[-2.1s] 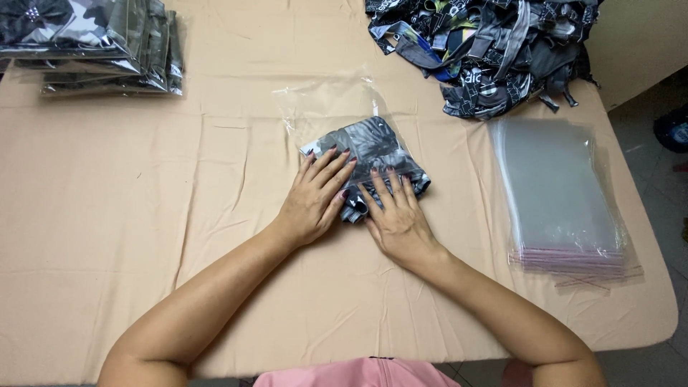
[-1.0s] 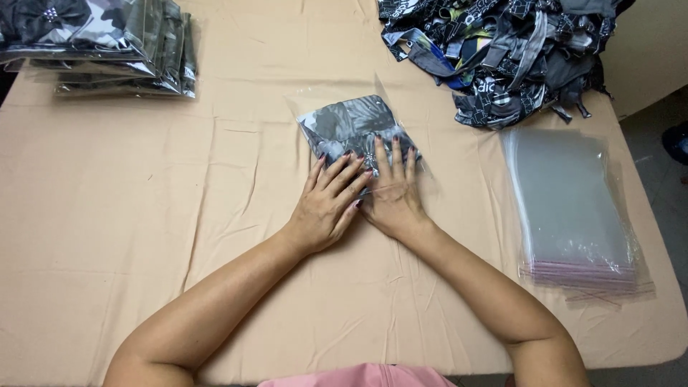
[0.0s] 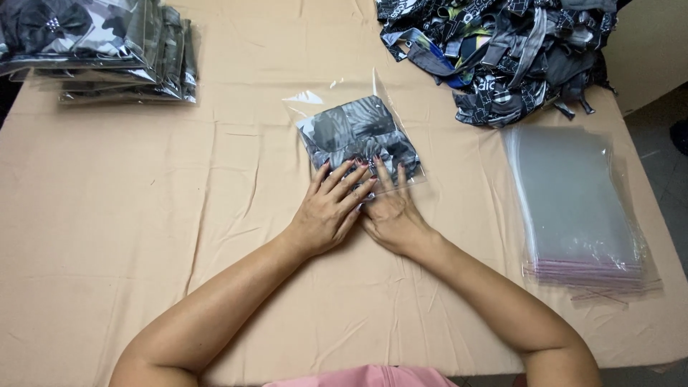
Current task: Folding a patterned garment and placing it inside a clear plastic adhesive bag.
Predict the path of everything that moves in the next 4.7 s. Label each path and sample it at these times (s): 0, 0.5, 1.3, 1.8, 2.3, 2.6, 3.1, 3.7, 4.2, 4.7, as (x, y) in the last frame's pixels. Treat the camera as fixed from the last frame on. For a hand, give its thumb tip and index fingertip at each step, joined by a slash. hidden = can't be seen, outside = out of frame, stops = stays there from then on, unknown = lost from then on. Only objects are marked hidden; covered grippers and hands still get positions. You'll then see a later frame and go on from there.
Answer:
folded grey camouflage garment with flower: (358, 140) (359, 144) (351, 131) (349, 129) (361, 136) (362, 137) (358, 138) (344, 137) stops
clear plastic adhesive bag: (355, 140) (357, 147) (357, 147) (357, 147) (366, 152) (367, 152) (361, 156) (347, 157) stops
left hand: (363, 213)/(378, 185) (363, 214)/(379, 187) (363, 215)/(378, 189) (359, 214)/(377, 186) (352, 208)/(370, 184) (349, 228)/(364, 185) (328, 124)/(331, 100) (338, 145)/(330, 112) stops
right hand: (363, 217)/(362, 197) (362, 222)/(361, 194) (352, 201)/(338, 165) (350, 195)/(338, 161) (364, 210)/(379, 163) (384, 271)/(370, 231) (375, 122)/(370, 91) (355, 137)/(361, 105) stops

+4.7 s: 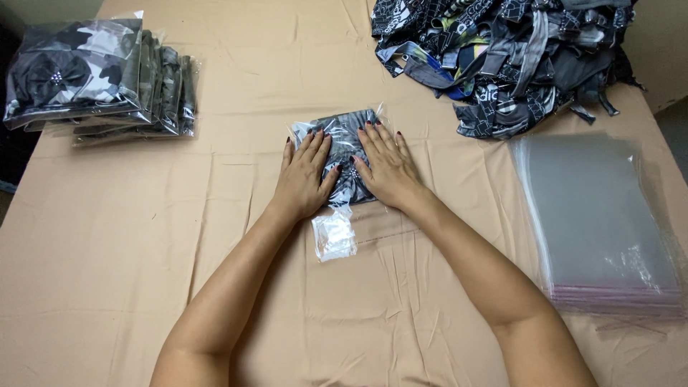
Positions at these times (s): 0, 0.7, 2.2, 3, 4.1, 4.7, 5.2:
folded grey camouflage garment with flower: (342, 157) (349, 170) (349, 168) (350, 168) (348, 166) (357, 173) (365, 173)
clear plastic adhesive bag: (346, 177) (352, 190) (353, 188) (354, 186) (353, 184) (361, 191) (369, 194)
left hand: (339, 169)/(330, 138) (345, 162)/(335, 132) (345, 162)/(338, 135) (340, 160)/(337, 138) (341, 157)/(337, 136) (314, 189)/(304, 187) (317, 217)/(307, 219)
right hand: (354, 160)/(359, 132) (349, 162)/(357, 130) (351, 162)/(358, 130) (361, 157)/(360, 134) (359, 159)/(354, 134) (384, 200)/(387, 163) (398, 198)/(402, 165)

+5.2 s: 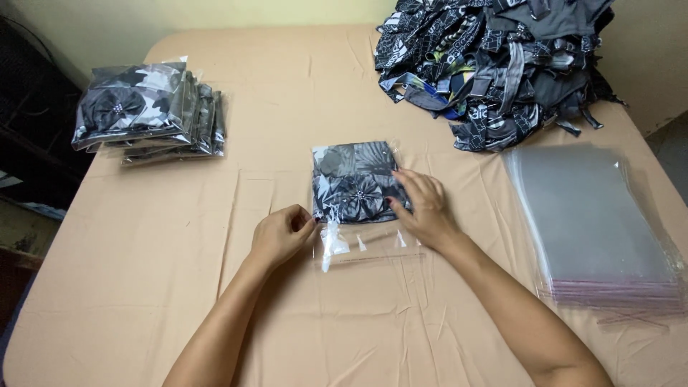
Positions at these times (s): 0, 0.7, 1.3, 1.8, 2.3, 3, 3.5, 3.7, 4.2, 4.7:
folded grey camouflage garment with flower: (358, 183) (358, 182) (356, 177) (357, 178) (355, 166) (355, 178) (354, 180) (355, 180) (359, 185) (353, 186)
clear plastic adhesive bag: (362, 201) (362, 199) (359, 195) (358, 194) (358, 181) (355, 179) (355, 181) (356, 181) (359, 187) (352, 188)
left hand: (315, 223)/(307, 225) (309, 227)/(307, 229) (309, 228)/(308, 229) (308, 219)/(311, 219) (299, 201)/(299, 201) (306, 220)/(305, 218) (306, 216)/(303, 227) (299, 202)/(298, 209) (332, 173)/(331, 155) (351, 176)/(342, 152)
right hand: (389, 205)/(392, 176) (410, 213)/(413, 223) (414, 217)/(412, 221) (415, 213)/(412, 215) (417, 188)/(416, 187) (417, 208)/(416, 205) (417, 214)/(414, 214) (422, 197)/(420, 194) (378, 162)/(376, 139) (356, 166)/(358, 143)

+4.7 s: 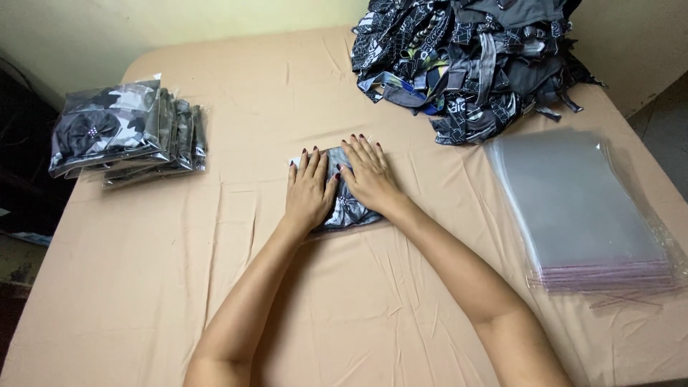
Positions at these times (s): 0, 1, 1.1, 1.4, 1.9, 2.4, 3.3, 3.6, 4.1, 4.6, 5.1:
left hand: (337, 178)/(326, 155) (340, 178)/(329, 153) (340, 178)/(329, 154) (339, 179)/(328, 154) (339, 178)/(329, 154) (339, 177)/(328, 154) (312, 194)/(291, 209) (318, 207)/(299, 210) (309, 192)/(296, 185) (302, 188)/(295, 181) (309, 185)/(296, 179)
right hand: (341, 168)/(341, 144) (343, 169)/(346, 146) (343, 168)/(345, 146) (343, 169)/(345, 147) (343, 169)/(345, 147) (343, 168)/(344, 147) (348, 164)/(347, 144) (357, 158)/(353, 143) (376, 138)/(373, 130) (388, 134)/(382, 130) (388, 134)/(381, 131)

